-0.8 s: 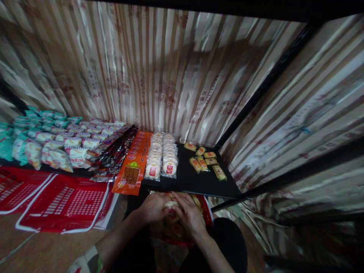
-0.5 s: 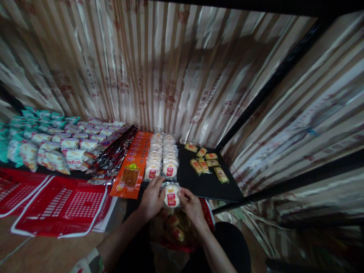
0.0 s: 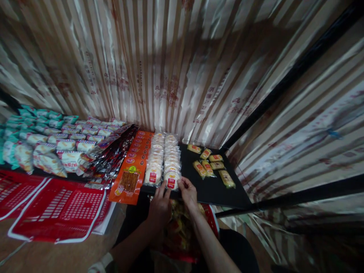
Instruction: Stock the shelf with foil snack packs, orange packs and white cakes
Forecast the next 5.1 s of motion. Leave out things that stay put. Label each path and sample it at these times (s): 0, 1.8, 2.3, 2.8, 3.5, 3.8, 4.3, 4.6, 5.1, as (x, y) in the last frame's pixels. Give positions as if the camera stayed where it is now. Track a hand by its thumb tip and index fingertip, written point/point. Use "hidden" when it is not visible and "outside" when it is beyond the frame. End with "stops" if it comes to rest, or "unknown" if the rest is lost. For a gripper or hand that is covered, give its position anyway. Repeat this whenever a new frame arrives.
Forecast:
white cake pack with red label: hidden hidden hidden (172, 224) (169, 206) (167, 208) (171, 215) (174, 204) (174, 182)
left hand: (168, 199)/(171, 189) (159, 231)/(164, 223) (163, 233)/(163, 229) (170, 214)/(172, 214) (160, 204)/(165, 208) (165, 211)/(166, 205) (167, 213)/(169, 209) (165, 208)/(167, 200) (171, 202)/(174, 191)
right hand: (178, 181)/(178, 179) (166, 235)/(161, 227) (165, 241)/(163, 234) unknown

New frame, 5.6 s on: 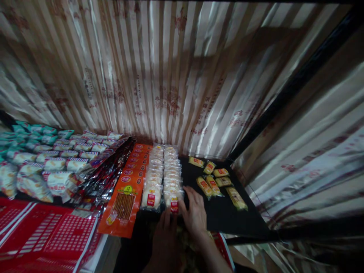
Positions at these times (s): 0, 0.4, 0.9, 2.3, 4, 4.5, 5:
white cake pack with red label: hidden hidden hidden hidden (174, 251) (166, 233) (169, 212)
left hand: (172, 233)/(174, 212) (171, 228)/(174, 210) (169, 223)/(173, 204) (169, 220)/(173, 200) (171, 257)/(171, 253) (161, 248)/(162, 248) (158, 239)/(164, 230)
right hand: (179, 196)/(181, 186) (168, 162)/(168, 157) (169, 160)/(167, 158) unknown

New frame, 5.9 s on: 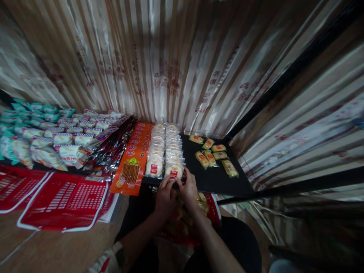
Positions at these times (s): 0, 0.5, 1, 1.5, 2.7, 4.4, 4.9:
left hand: (170, 190)/(175, 180) (176, 192)/(180, 185) (176, 182)/(179, 174) (182, 178)/(179, 172) unknown
right hand: (178, 176)/(185, 167) (192, 168)/(194, 160) (168, 137)/(168, 134) (168, 132)/(168, 130) (169, 125)/(169, 124) (154, 132)/(154, 132) (157, 126)/(157, 124)

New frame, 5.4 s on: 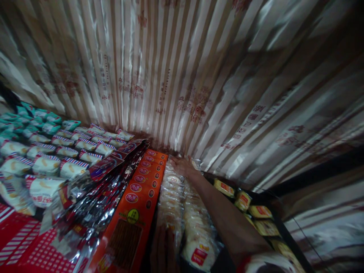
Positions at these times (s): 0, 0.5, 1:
left hand: (176, 255)/(171, 235) (168, 262)/(173, 240) outside/(171, 256)
right hand: (171, 160)/(170, 159) (226, 194)/(220, 183) (201, 249)/(211, 227)

